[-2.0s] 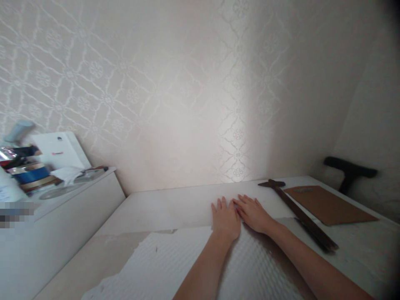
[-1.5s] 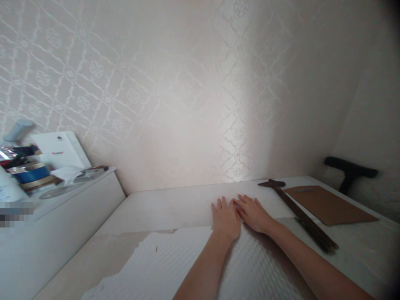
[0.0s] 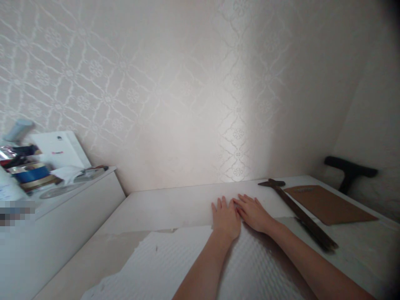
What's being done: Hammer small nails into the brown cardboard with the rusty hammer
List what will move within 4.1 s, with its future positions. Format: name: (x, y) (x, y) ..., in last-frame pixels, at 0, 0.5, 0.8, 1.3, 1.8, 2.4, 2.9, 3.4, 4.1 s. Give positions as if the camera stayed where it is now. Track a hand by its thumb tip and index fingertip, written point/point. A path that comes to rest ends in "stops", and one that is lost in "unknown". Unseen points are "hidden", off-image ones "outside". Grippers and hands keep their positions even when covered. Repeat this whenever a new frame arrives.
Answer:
left hand: (236, 210)/(232, 200) (236, 210)/(232, 200) (236, 209)/(232, 200) (236, 210)/(232, 200) (236, 210)/(233, 201) (236, 210)/(233, 200) (236, 209)/(232, 200) (237, 210)/(232, 201) (214, 197)/(215, 189)
right hand: (238, 209)/(233, 200) (238, 208)/(233, 200) (238, 208)/(233, 201) (238, 208)/(233, 200) (238, 209)/(233, 200) (238, 208)/(233, 200) (238, 208)/(233, 201) (238, 208)/(233, 201) (260, 196)/(249, 181)

